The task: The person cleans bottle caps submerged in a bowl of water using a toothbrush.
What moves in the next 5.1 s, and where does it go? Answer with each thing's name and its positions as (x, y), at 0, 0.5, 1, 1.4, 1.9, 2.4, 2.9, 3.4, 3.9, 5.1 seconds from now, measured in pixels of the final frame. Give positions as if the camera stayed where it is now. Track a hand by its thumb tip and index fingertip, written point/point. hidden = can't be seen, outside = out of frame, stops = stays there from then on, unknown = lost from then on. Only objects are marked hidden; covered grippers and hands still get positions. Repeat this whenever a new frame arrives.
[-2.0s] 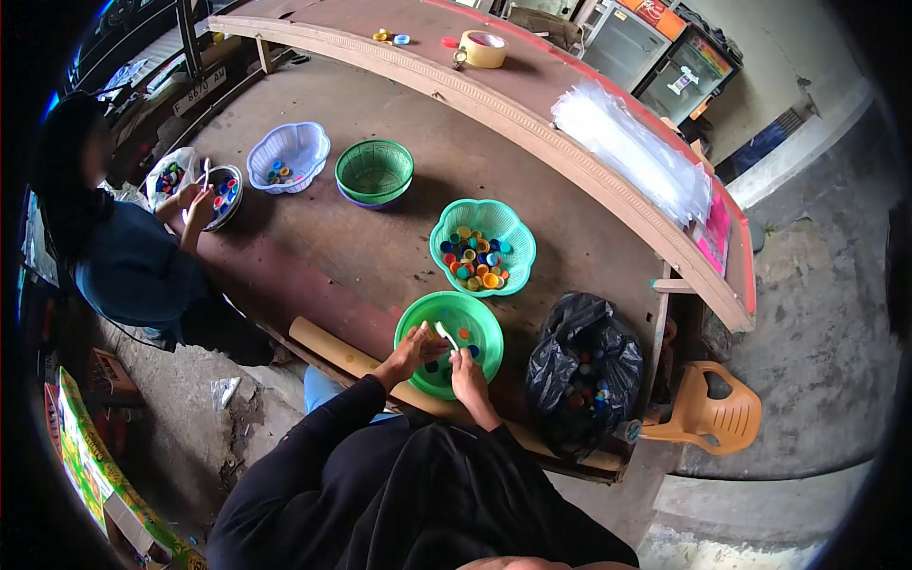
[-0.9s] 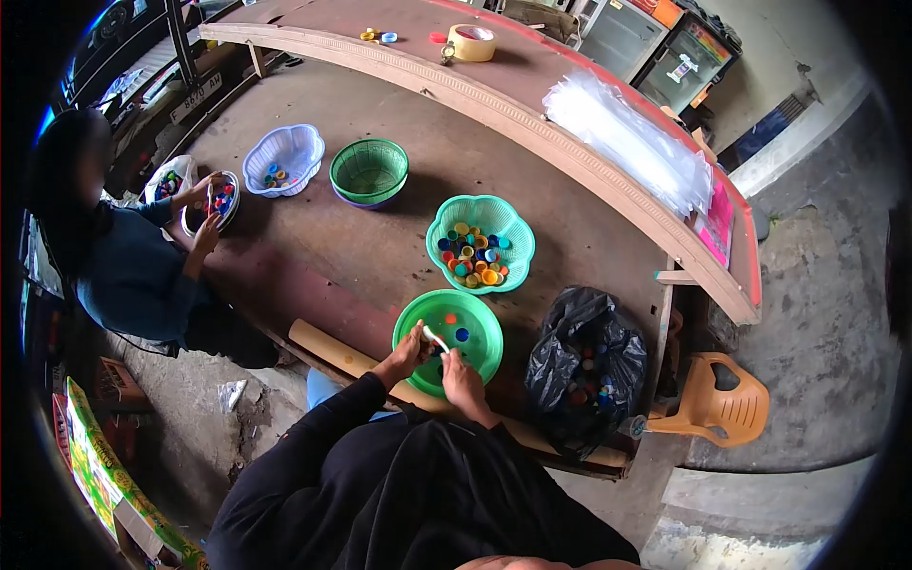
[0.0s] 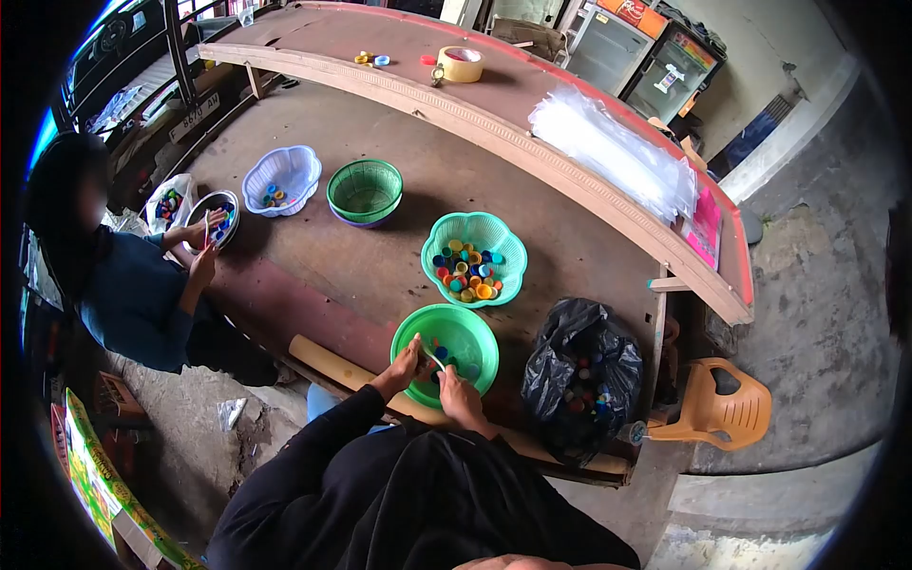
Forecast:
white and green toothbrush: (436, 361) (455, 364) (442, 362) (454, 363) (442, 361) (437, 354) (452, 351) (444, 356) (445, 348) (471, 384)
small dark bottle cap: (422, 351) (424, 350) (426, 349) (426, 352) (424, 350) (418, 351) (417, 349) (417, 353) (421, 349) (447, 318)
left hand: (415, 335)/(427, 357) (423, 344)/(422, 341) (431, 356)/(432, 351) (430, 355)/(433, 352) (432, 357)/(429, 353) (424, 357)/(423, 351) (425, 355)/(423, 348) (431, 361)/(426, 355) (430, 358)/(425, 348) (454, 325)/(457, 312)
right hand: (440, 373)/(448, 377) (458, 369)/(462, 363) (449, 378)/(451, 364) (462, 376)/(462, 356) (450, 384)/(454, 363) (448, 382)/(451, 358) (461, 376)/(465, 353) (451, 381)/(458, 360) (460, 376)/(462, 355) (479, 415)/(481, 388)

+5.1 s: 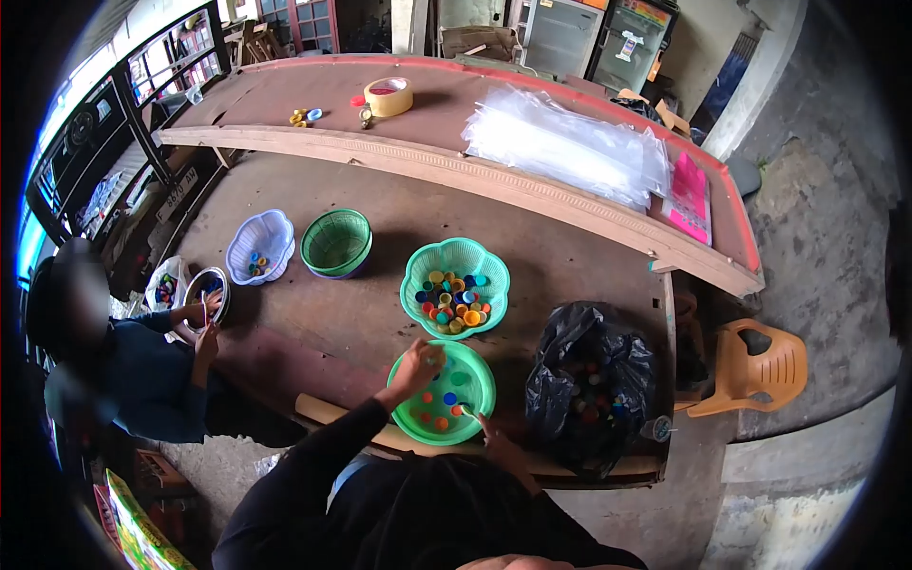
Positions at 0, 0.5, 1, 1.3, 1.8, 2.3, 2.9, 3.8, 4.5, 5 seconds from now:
white and green toothbrush: (472, 415) (474, 416) (469, 422) (472, 415) (481, 411) (450, 388) (446, 375) (448, 377) (441, 384) (432, 392)
small dark bottle cap: (432, 356) (440, 315) hidden hidden hidden hidden hidden hidden hidden hidden
dark blue bottle cap: hidden hidden hidden hidden (438, 359) (439, 389) (428, 390) (417, 385) stops
left hand: (440, 362)/(441, 348) (446, 329)/(447, 321) (465, 289)/(470, 278) (468, 295)/(473, 290) (440, 368)/(447, 360) (445, 400)/(442, 384) (435, 399)/(428, 387) (428, 395)/(424, 387) (413, 383)/(423, 383) (412, 381)/(420, 380)
right hand: (485, 444)/(482, 417) (488, 440)/(486, 416) (479, 439)/(478, 440) (488, 446)/(485, 415) (492, 437)/(495, 413) (469, 414)/(467, 391) (456, 394)/(459, 377) (463, 401)/(461, 382) (453, 404)/(451, 383) (443, 417)/(439, 391)

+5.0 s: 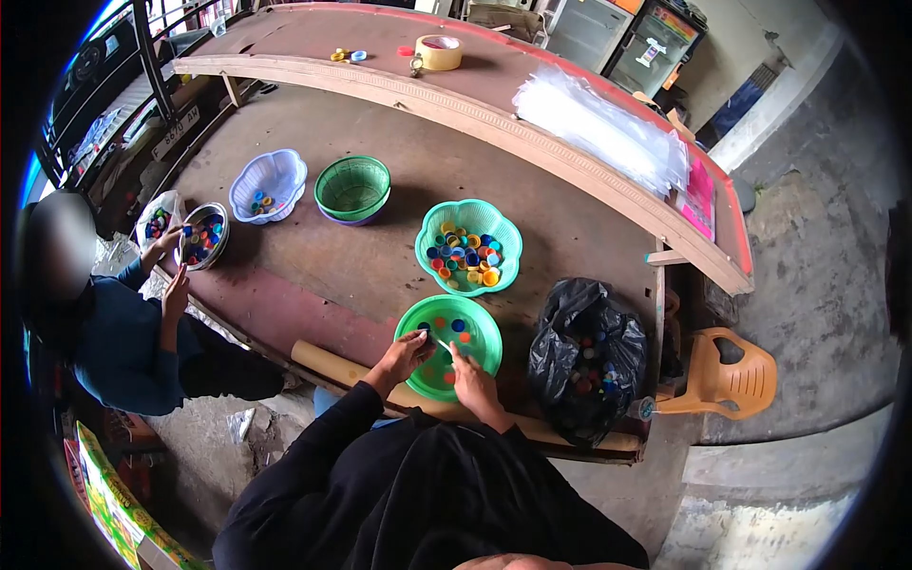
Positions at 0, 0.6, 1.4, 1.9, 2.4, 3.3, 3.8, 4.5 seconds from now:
left hand: (422, 333)/(429, 333) (433, 349)/(424, 335) (431, 350)/(431, 335) (426, 357)/(421, 346) (416, 349)/(422, 344) (420, 347)/(422, 341) (422, 347)/(424, 343) (426, 340)/(423, 333)
right hand: (452, 371)/(451, 345) (459, 361)/(455, 338) (463, 369)/(461, 346) (457, 376)/(456, 355) (455, 377)/(453, 357) (462, 372)/(461, 353) (467, 360)/(465, 342) (461, 365)/(461, 343)

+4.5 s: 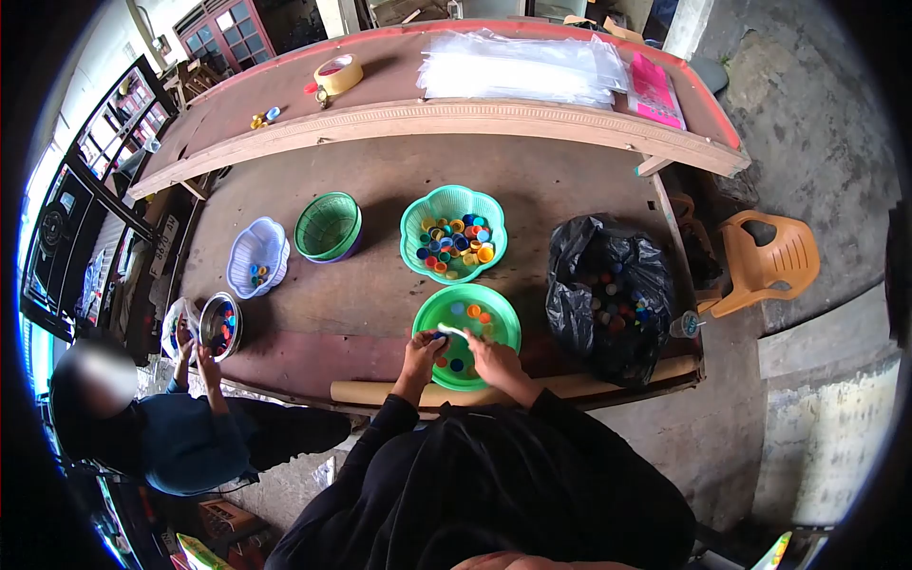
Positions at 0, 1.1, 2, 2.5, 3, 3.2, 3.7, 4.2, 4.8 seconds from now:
white and green toothbrush: (455, 331) (456, 332) (468, 337) (459, 342) (497, 332) (507, 361) (516, 340) (507, 315) (467, 334)
dark blue bottle cap: (439, 338) (436, 340) (439, 342) (442, 342) (438, 333) (448, 344) (451, 247) hidden hidden
red-orange bottle cap: hidden hidden hidden hidden (455, 313) (455, 313) (455, 313) (450, 324) (444, 334)
left hand: (441, 338)/(437, 332) (440, 341)/(438, 333) (432, 339)/(444, 339) (433, 334)/(453, 339) (444, 339)/(435, 327) (455, 350)/(451, 336) (458, 264)/(455, 247) (452, 331)/(452, 323) (460, 340)/(456, 332)
right hand: (480, 349)/(473, 329) (480, 351)/(472, 331) (489, 355)/(479, 334) (478, 361)/(474, 340) (516, 354)/(516, 336) (525, 375)/(526, 367) (531, 357)/(531, 349) (525, 333)/(525, 322) (491, 352)/(484, 329)

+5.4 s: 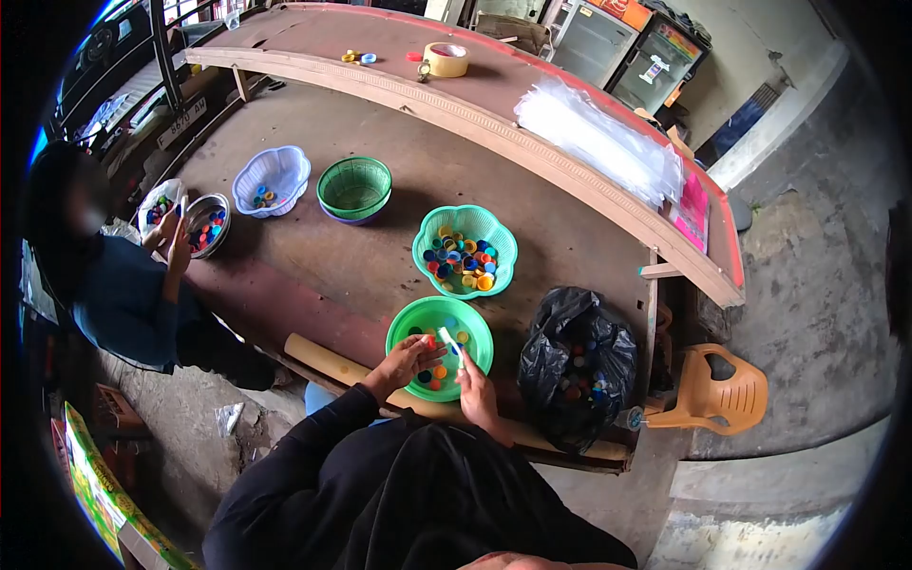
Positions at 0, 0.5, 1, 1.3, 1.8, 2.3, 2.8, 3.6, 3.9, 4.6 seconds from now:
white and green toothbrush: (450, 342) (449, 343) (446, 348) (434, 352) (449, 346) (449, 347) (440, 342) (467, 373) (470, 370) (489, 340)
red-orange bottle cap: (430, 342) (424, 350) (422, 345) (417, 350) (417, 343) (424, 346) (418, 345) (429, 348) (464, 281) hidden
yellow bottle cap: (463, 336) (463, 336) (463, 336) (463, 336) (463, 336) (463, 336) (463, 336) (463, 336) (461, 316) (459, 293)
left hand: (425, 338)/(434, 340) (422, 342)/(428, 345) (417, 340)/(424, 343) (414, 340)/(420, 343) (420, 342)/(420, 339) (426, 349)/(425, 337) (425, 349)/(423, 341) (434, 357)/(432, 349) (459, 292)/(462, 284) (417, 341)/(428, 329)
right hand: (461, 374)/(463, 352) (459, 365)/(461, 344) (454, 378)/(454, 353) (450, 373)/(448, 350) (462, 366)/(459, 349) (458, 370)/(459, 348) (455, 369)/(451, 347) (483, 397)/(479, 377) (484, 396)/(482, 377) (501, 366)/(503, 345)

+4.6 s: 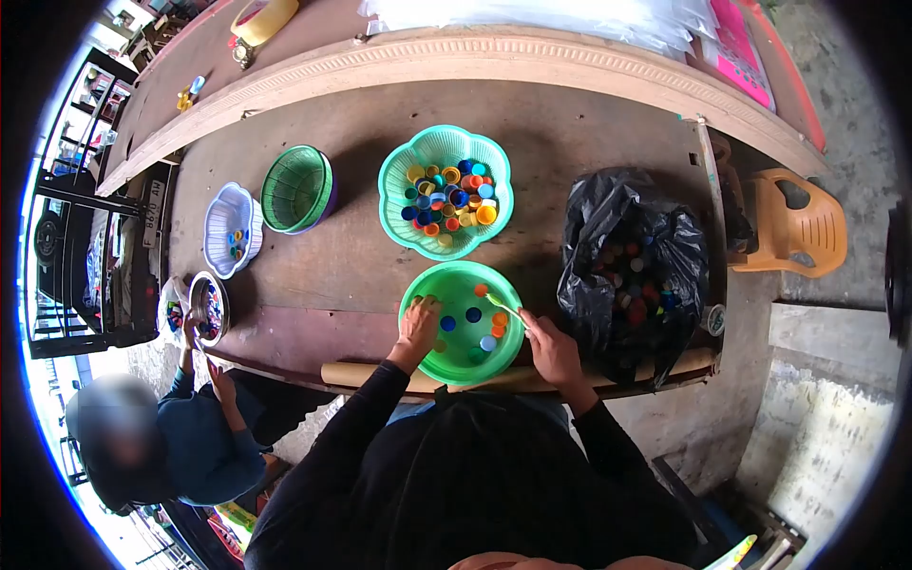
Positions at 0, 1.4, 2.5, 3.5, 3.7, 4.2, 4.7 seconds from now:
white and green toothbrush: (506, 308) (452, 339) (454, 339) (490, 315) (493, 311) (489, 311) (464, 328)
yellow bottle cap: (426, 304) (414, 399) (413, 390) (422, 343) (430, 293) hidden hidden
orange bottle cap: hidden hidden hidden (458, 297) (458, 297) (451, 298) (444, 323)
left hand: (435, 322)/(442, 304) (427, 335)/(437, 330) (420, 330)/(439, 324) (431, 296)/(434, 285) (440, 252)/(430, 234) (456, 302)/(459, 291) (451, 326)/(454, 314)
right hand: (531, 334)/(524, 309) (476, 365)/(473, 341) (474, 372)/(469, 344) (502, 347)/(505, 319) (509, 343)/(511, 318) (506, 340)/(508, 315) (491, 355)/(487, 328)

